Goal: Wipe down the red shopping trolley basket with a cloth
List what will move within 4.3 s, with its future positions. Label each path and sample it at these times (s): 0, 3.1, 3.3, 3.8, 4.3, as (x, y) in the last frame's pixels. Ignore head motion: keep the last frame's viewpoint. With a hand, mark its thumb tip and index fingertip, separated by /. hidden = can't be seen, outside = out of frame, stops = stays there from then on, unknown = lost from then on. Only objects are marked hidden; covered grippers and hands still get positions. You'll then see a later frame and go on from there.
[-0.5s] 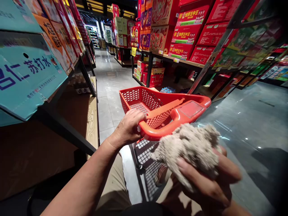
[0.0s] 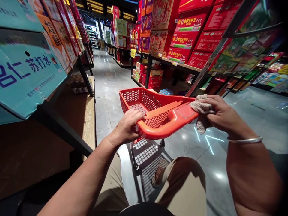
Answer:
red shopping trolley: (153, 114) (149, 116) (149, 116) (147, 111) (145, 114)
beige cleaning cloth: (202, 110) hidden (199, 135) (154, 125) (199, 111)
left hand: (143, 127)/(143, 125) (138, 127)/(130, 125) (135, 126)/(134, 117) (130, 122)/(140, 112) (129, 123)/(128, 115)

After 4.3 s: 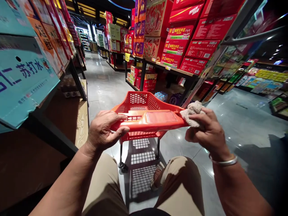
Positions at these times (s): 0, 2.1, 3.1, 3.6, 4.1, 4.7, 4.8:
red shopping trolley: (144, 118) (138, 118) (131, 114) (136, 112) (135, 114) (142, 113) (145, 114)
beige cleaning cloth: (193, 113) (178, 129) (183, 120) (154, 104) (142, 100) (156, 104) (155, 107)
left hand: (129, 127)/(128, 120) (132, 121)/(129, 109) (171, 144)/(165, 126) (160, 134)/(150, 122) (141, 123)/(131, 119) (137, 121)/(135, 117) (139, 121)/(139, 116)
right hand: (189, 126)/(186, 118) (173, 126)/(186, 120) (177, 121)/(185, 116) (152, 106)/(151, 104) (141, 103)/(137, 96) (152, 107)/(147, 101) (152, 108)/(148, 102)

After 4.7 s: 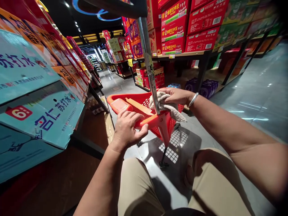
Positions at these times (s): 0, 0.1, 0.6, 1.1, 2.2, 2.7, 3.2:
red shopping trolley: (151, 115) (153, 115) (158, 113) (153, 109) (148, 104) stops
beige cleaning cloth: (163, 102) (162, 106) (153, 105) (153, 102) (147, 106) (154, 106) (161, 105)
left hand: (147, 124)/(145, 121) (149, 123)/(148, 119) (144, 114)/(138, 111) (135, 107)/(131, 108) (123, 108)/(122, 105) (133, 110)/(127, 101) (143, 105)/(142, 108)
right hand: (159, 107)/(154, 101) (159, 107)/(154, 102) (150, 110)/(147, 105) (154, 105)/(150, 102) (150, 107)/(141, 102) unknown

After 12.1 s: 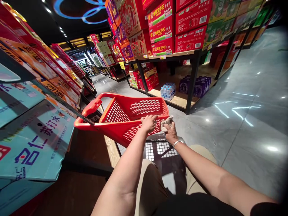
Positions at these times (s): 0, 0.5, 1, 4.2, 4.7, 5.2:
beige cleaning cloth: (166, 124) (175, 119) (176, 119) hidden hidden (153, 137)
left hand: (155, 121)/(158, 117) (159, 122)/(160, 117) (161, 121)/(161, 119) (156, 145)/(152, 141) (153, 142)/(149, 146) (147, 142)/(143, 148)
right hand: (166, 133)/(163, 127) (172, 120)/(175, 116) (172, 118)/(175, 116) unknown

